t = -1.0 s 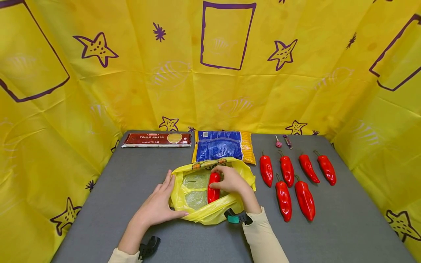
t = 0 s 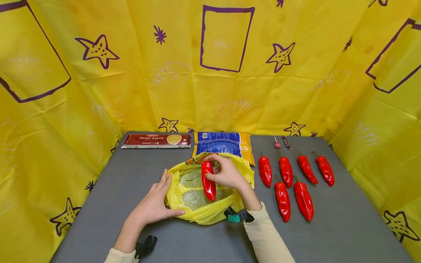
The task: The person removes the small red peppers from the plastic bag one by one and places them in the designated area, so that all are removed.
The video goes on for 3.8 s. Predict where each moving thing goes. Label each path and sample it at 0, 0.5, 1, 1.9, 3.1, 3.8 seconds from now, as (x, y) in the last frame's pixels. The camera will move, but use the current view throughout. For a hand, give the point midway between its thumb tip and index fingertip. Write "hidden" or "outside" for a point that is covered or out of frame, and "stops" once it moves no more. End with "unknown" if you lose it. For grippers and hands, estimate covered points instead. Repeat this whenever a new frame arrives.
red pepper: (209, 180) (212, 168) (225, 171) (304, 190) (325, 203) (326, 203)
right hand: (202, 169) (207, 156) (220, 159) (300, 177) (324, 192) (324, 192)

